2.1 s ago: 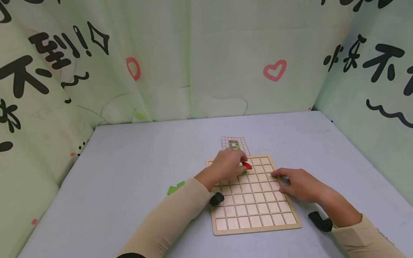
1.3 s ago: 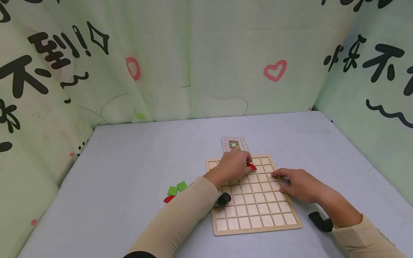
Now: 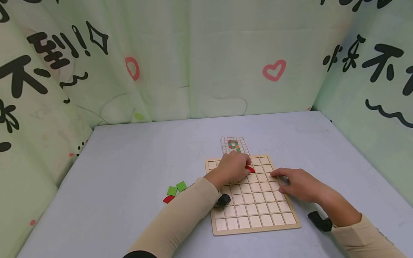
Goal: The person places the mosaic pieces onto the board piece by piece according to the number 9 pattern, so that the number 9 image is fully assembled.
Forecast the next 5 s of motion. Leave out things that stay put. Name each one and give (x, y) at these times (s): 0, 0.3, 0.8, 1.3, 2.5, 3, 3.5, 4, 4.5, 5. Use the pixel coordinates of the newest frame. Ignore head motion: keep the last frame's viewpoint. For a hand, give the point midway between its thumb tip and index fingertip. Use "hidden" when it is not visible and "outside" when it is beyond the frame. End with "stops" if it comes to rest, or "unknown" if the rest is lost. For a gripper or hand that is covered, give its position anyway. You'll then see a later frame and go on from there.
left hand: (254, 167) (254, 167) (256, 168) (255, 168) (251, 167) (245, 167) (241, 167) (234, 165) (225, 166) (218, 165)

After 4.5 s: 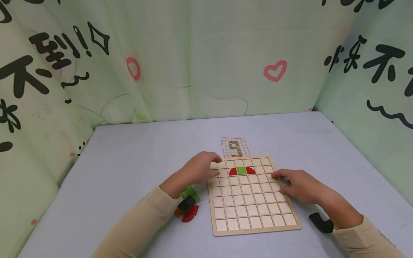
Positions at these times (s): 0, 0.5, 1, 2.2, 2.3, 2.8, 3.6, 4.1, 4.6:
green square mosaic piece: (182, 186) (182, 186) (182, 186) (182, 186) (182, 186) (183, 185) (183, 184) (184, 183) (190, 179)
left hand: (225, 166) (218, 166) (207, 167) (193, 182) (192, 183) (192, 184) (191, 182) (190, 183) (198, 178)

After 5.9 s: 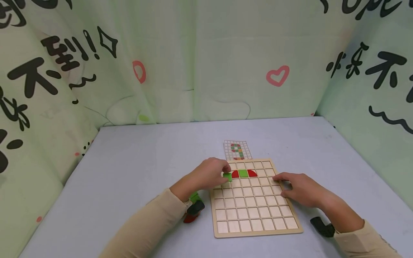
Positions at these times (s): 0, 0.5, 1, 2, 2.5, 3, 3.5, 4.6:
green square mosaic piece: (227, 177) (236, 177) (244, 177) (254, 180) stops
left hand: (234, 175) (243, 175) (249, 175) (258, 178) (262, 180) (262, 180) (263, 181) (259, 179)

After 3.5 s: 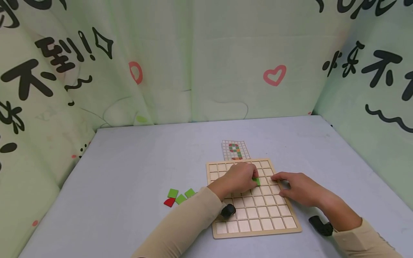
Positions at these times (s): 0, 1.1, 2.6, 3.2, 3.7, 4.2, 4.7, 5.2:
left hand: (261, 180) (257, 179) (240, 177) (219, 176) (204, 179) (193, 184) (183, 189) (179, 190)

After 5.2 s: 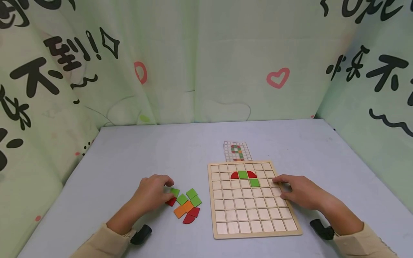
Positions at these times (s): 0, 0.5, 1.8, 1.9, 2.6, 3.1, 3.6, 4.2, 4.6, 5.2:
green square mosaic piece: (175, 193) (176, 192) (177, 188) (177, 188) (178, 187) (183, 184) (194, 184) (211, 184) (220, 185) (229, 185)
left hand: (181, 190) (183, 191) (184, 188) (185, 188) (184, 187) (189, 183) (199, 183) (216, 183) (224, 183) (233, 183)

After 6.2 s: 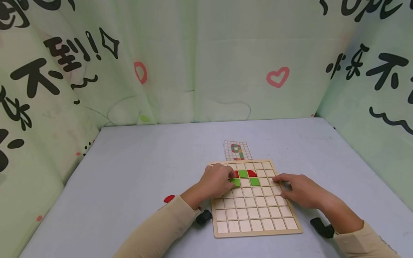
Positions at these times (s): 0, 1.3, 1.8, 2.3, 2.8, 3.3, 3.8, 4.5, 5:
left hand: (240, 181) (240, 180) (240, 180) (240, 180) (241, 181) (241, 181) (241, 182) (230, 181) (215, 182)

